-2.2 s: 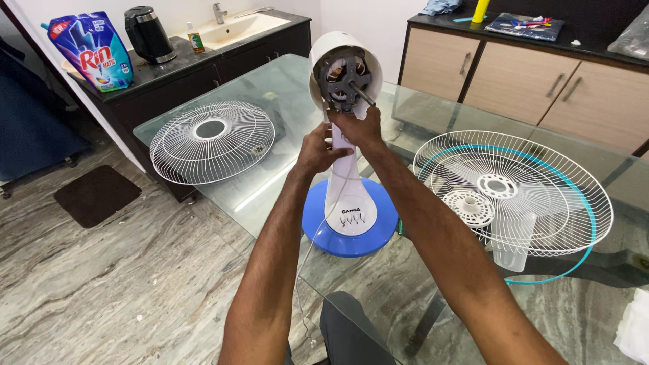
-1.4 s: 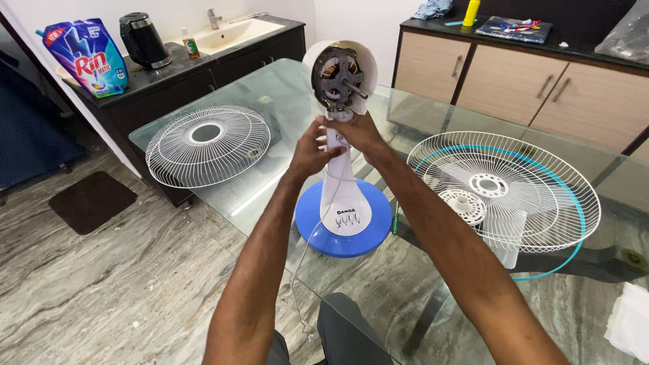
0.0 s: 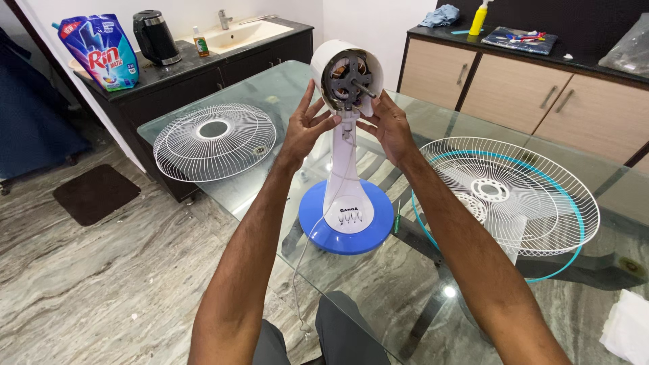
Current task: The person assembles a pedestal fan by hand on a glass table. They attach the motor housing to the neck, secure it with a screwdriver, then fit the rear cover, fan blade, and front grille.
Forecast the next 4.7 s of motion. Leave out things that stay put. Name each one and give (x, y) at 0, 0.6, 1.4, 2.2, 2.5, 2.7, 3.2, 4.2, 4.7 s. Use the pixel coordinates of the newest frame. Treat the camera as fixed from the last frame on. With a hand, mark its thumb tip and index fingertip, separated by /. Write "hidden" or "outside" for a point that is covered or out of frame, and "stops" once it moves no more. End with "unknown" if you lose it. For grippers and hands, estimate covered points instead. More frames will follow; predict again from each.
left hand: (337, 121)/(310, 82) (334, 118)/(309, 84) (338, 118)/(309, 81) (315, 82)/(294, 60) (320, 80)/(302, 58) (314, 78)/(300, 62) (315, 81)/(299, 62) (327, 81)/(302, 60) (325, 97)/(305, 77)
right hand: (378, 100)/(366, 89) (372, 103)/(372, 86) (366, 109)/(369, 92) (352, 97)/(367, 61) (350, 98)/(357, 85) (351, 95)/(357, 86) (346, 92)/(360, 86) (338, 105)/(378, 57) (359, 108)/(381, 80)

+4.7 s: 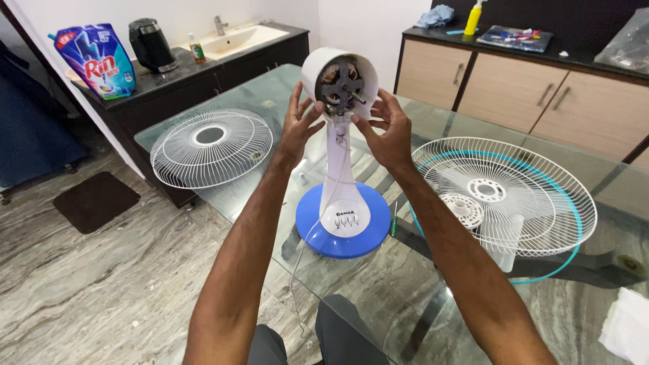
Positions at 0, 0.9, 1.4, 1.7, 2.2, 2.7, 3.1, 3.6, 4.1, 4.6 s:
white cylindrical motor housing: (340, 81) (339, 82) (338, 84) (339, 82) (339, 83) (342, 80) (342, 79) (339, 82) (316, 89) (316, 89)
round white perforated motor cover: (460, 211) (460, 211) (460, 211) (460, 211) (460, 211) (460, 211) (460, 211) (460, 211) (460, 211) (448, 214)
left hand: (318, 106)/(299, 85) (323, 120)/(319, 108) (345, 131)/(329, 112) (349, 129)/(328, 112) (351, 129)/(328, 108) (351, 130)/(329, 106) (349, 127)/(300, 83) (348, 128)/(299, 86) (315, 150)/(270, 114) (327, 175)/(314, 175)
right hand: (353, 117)/(375, 87) (354, 120)/(361, 114) (353, 122)/(361, 116) (356, 119)/(365, 114) (359, 112)/(368, 113) (366, 114)/(372, 117) (368, 114)/(375, 117) (367, 115)/(373, 121) (372, 126)/(376, 132) (412, 184)/(419, 186)

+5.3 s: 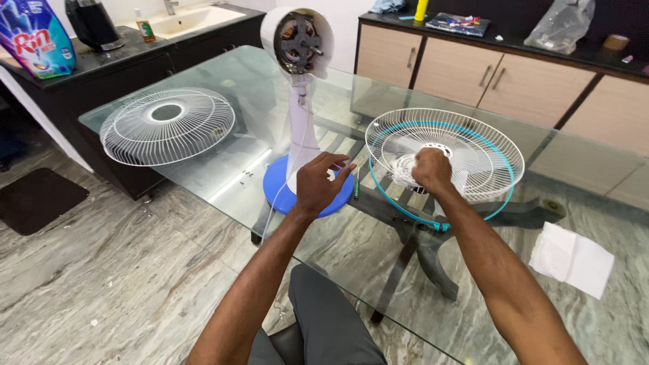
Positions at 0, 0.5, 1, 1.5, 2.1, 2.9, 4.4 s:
white cylindrical motor housing: (297, 41) (297, 41) (297, 41) (297, 41) (297, 41) (301, 14) (307, 6)
round white perforated motor cover: (408, 169) (380, 87) (334, 53) (327, 38) (322, 33) (321, 34) (321, 40)
left hand: (352, 167)/(347, 160) (297, 125)/(289, 118) (261, 72)/(256, 71) (268, 37)/(239, 31) (273, 25)/(261, 21) (292, 12)/(284, 10) (295, 37)/(274, 10)
right hand: (419, 165)/(416, 158) (379, 100)/(385, 80) (336, 72)/(337, 51) (330, 68)/(326, 48) (326, 64)/(320, 46) (325, 63)/(319, 46) (334, 50)/(346, 24)

